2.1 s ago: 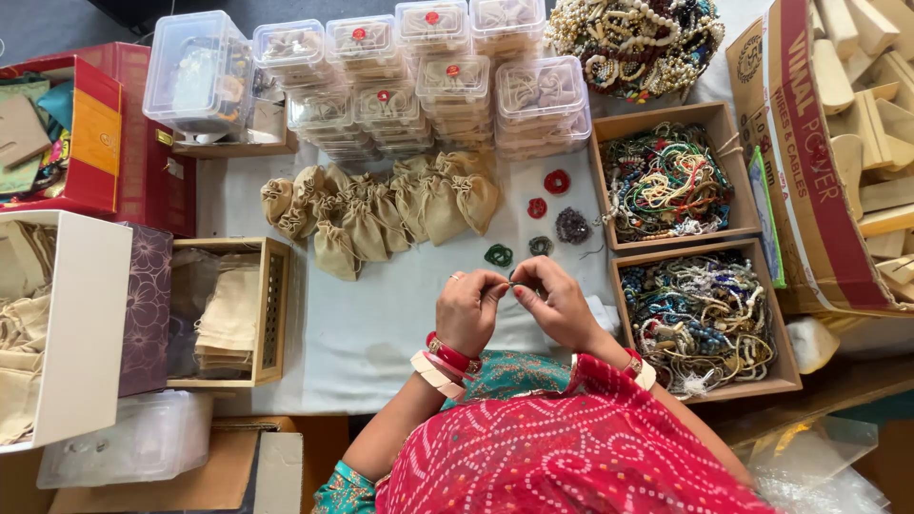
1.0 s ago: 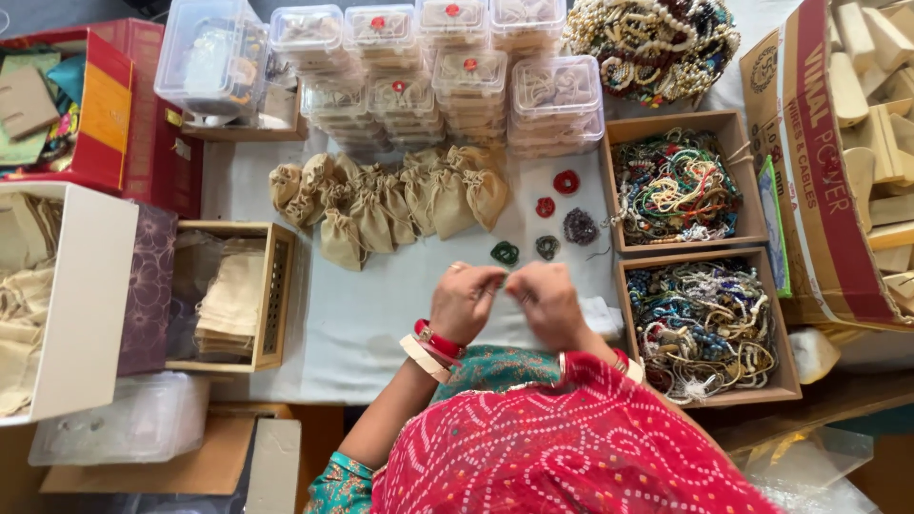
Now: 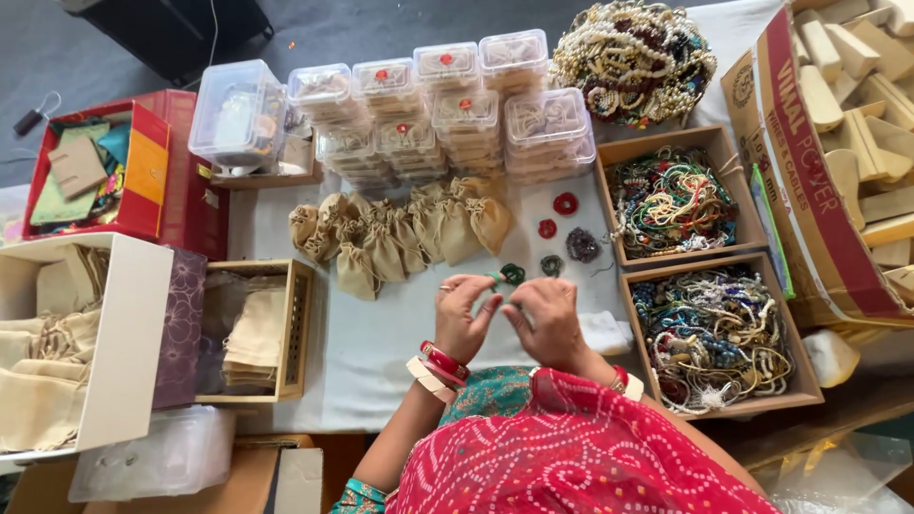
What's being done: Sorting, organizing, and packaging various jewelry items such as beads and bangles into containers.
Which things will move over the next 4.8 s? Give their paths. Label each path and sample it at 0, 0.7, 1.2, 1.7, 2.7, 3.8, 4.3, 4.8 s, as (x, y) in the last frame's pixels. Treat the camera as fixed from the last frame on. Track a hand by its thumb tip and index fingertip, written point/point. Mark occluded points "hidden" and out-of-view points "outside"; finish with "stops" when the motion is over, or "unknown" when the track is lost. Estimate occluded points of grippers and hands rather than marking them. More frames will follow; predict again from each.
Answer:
green bead strand: (497, 280) (515, 307) (527, 323) (534, 264) (528, 261) (535, 254) stops
left hand: (501, 297)/(495, 282) (516, 315)/(517, 314) (517, 322)/(509, 314) (480, 318)/(477, 314) (476, 319)/(478, 318) (483, 316)/(486, 318) (481, 316)/(485, 318) (502, 303)/(499, 296)
right hand: (502, 309)/(513, 302) (526, 316)/(521, 309) (535, 332)/(540, 331) (540, 268)/(546, 268) (535, 265)/(540, 259) (667, 253)/(665, 246) (648, 262)/(652, 249) (688, 224)/(684, 222)

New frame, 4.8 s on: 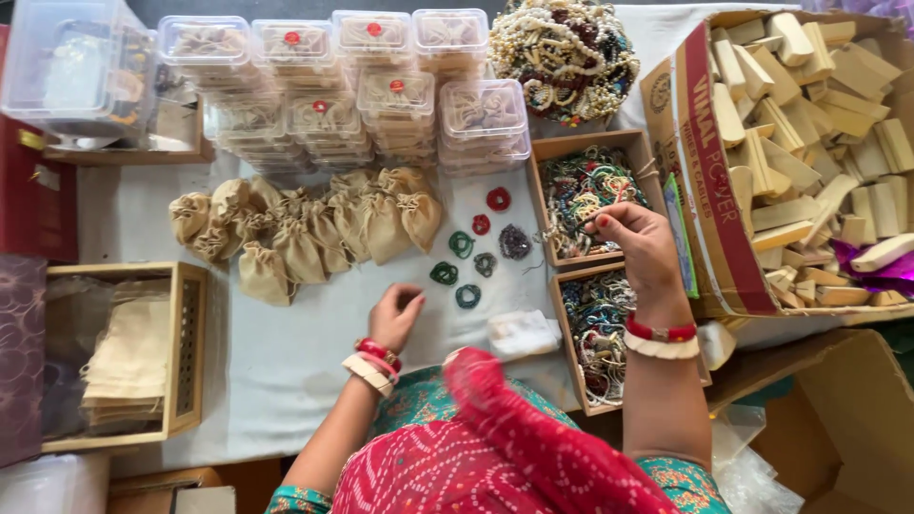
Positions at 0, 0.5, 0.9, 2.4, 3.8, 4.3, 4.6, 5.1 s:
black bead strand: (591, 228) (464, 253) (423, 274) (426, 296) (431, 317) stops
left hand: (421, 297)/(417, 290) (435, 277)/(451, 283) (389, 269)/(409, 250) (369, 288)/(371, 283) (429, 313)/(412, 297) (436, 313)/(414, 303) (440, 316)/(417, 308) (432, 310)/(410, 304)
right hand: (602, 218)/(598, 216) (498, 232)/(492, 233) (449, 281)/(444, 279) (484, 288)/(474, 282) (444, 316)/(443, 308) stops

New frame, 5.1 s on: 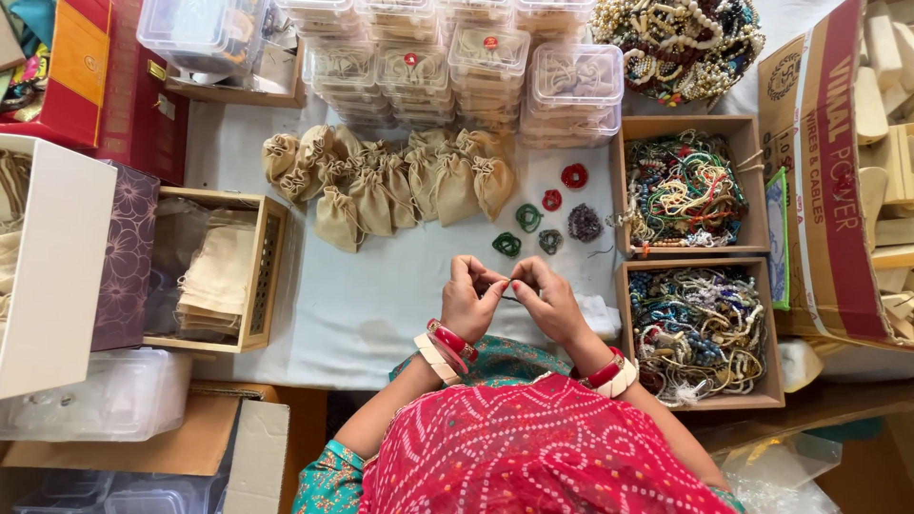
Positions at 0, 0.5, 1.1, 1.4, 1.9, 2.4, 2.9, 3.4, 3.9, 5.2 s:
black bead strand: (504, 293) (506, 298) (513, 271) (517, 278) (515, 274) (503, 252) (513, 267) (508, 262) (538, 177) (530, 170)
left hand: (501, 280)/(480, 270) (506, 284)/(489, 274) (504, 271)/(494, 250) (486, 257)/(500, 263) (511, 276)/(512, 280) (508, 267)/(503, 243) (510, 280)/(513, 272) (502, 270)/(492, 245) (455, 266)/(451, 254) (461, 261)/(459, 252)
right hand: (515, 284)/(516, 278) (512, 275)/(520, 287) (527, 269)/(526, 262) (531, 263)/(532, 261) (518, 271)/(526, 269) (513, 277)/(513, 267) (524, 273)/(516, 256) (522, 272)/(526, 266) (549, 180)/(549, 178) (527, 185)/(529, 155)

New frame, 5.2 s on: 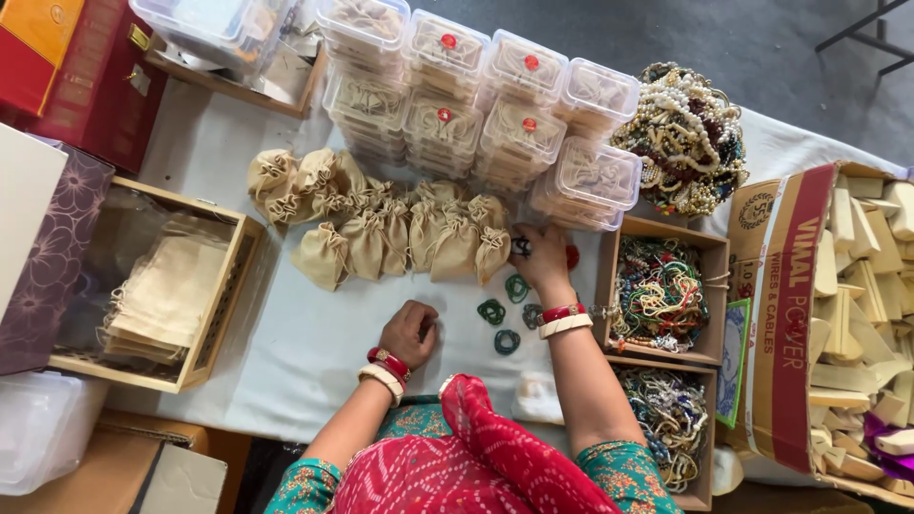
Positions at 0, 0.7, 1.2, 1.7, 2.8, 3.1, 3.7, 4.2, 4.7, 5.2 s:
black bead strand: (521, 247) (525, 250) (540, 256) stops
white and silver bead necklace: hidden hidden hidden (606, 305) (529, 344) (489, 338) (488, 342) (484, 344) (465, 346) (478, 362)
left hand: (433, 325)/(433, 316) (433, 326)/(433, 315) (433, 324)/(433, 315) (436, 320)/(435, 313) (498, 320)/(508, 347) (426, 268)/(454, 267) (476, 323)/(498, 336) (485, 343)/(492, 324) (471, 313)/(473, 326) (463, 327)/(489, 340)
right hand: (511, 255)/(518, 227) (517, 253)/(519, 240) (652, 268)/(659, 258) (608, 307)/(623, 298) (582, 342)/(547, 343) (523, 368)/(514, 348) (491, 359)/(496, 342) (478, 358)/(477, 334) (471, 349)/(476, 336) (488, 359)/(489, 348)

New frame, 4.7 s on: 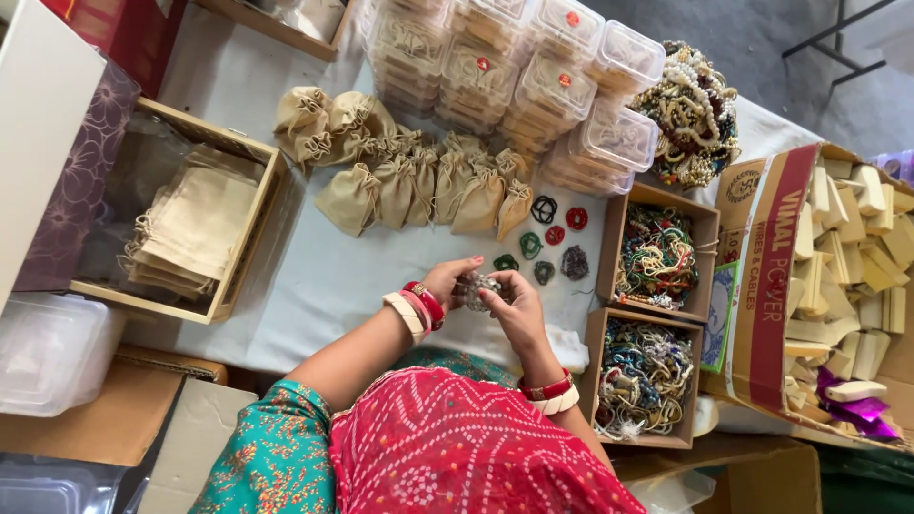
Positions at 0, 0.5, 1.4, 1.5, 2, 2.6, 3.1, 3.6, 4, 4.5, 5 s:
white and silver bead necklace: (476, 290) (486, 307) (562, 305) stops
blue bead strand: hidden hidden hidden hidden hidden hidden (630, 285) (495, 271) (508, 287) (488, 320) (491, 321)
left hand: (479, 261)/(480, 274) (471, 274)/(495, 288) (448, 270)/(463, 279) (448, 269)/(463, 278) (447, 270)/(461, 278) (447, 274)/(461, 285) (498, 273)/(510, 270) (477, 234)/(493, 238) (505, 296)/(506, 291) (496, 319)/(494, 316) (486, 313)/(475, 303)
right hand: (484, 291)/(487, 280) (496, 303)/(496, 294) (584, 319)/(583, 309) (565, 326)/(565, 320) (620, 290)/(618, 285) (636, 255)/(641, 255) (666, 276)/(653, 268) (520, 281)/(519, 269) (513, 289)/(521, 262) (501, 312)/(498, 301) (502, 314)/(500, 312)

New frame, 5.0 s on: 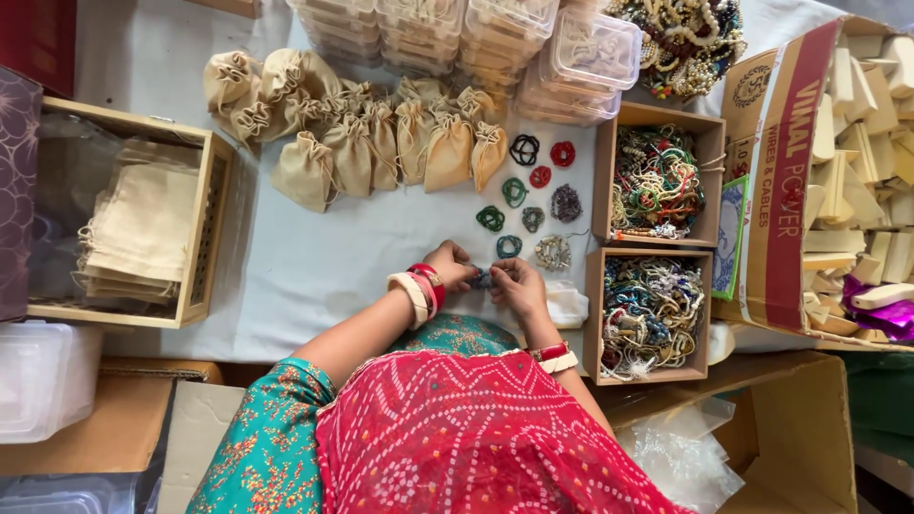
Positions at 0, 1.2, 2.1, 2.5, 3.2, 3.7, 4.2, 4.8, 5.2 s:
light green bead strand: hidden hidden hidden (659, 184) (810, 156) (659, 207) (532, 214) (469, 262) (459, 265)
left hand: (478, 270)/(466, 261) (447, 238)/(454, 241) (448, 235)/(457, 242) (434, 220)/(443, 221) (413, 208)/(423, 209) (568, 259)/(587, 220) (418, 203)/(436, 204) (392, 194)/(415, 205) (427, 219)/(429, 212)
right hand: (494, 269)/(493, 268) (640, 212)/(638, 203) (715, 189)/(716, 191) (659, 185)/(667, 173) (849, 158)/(833, 154) (740, 181)/(719, 163) (732, 197)/(727, 180) (584, 221)/(574, 207) (499, 241)/(492, 225)

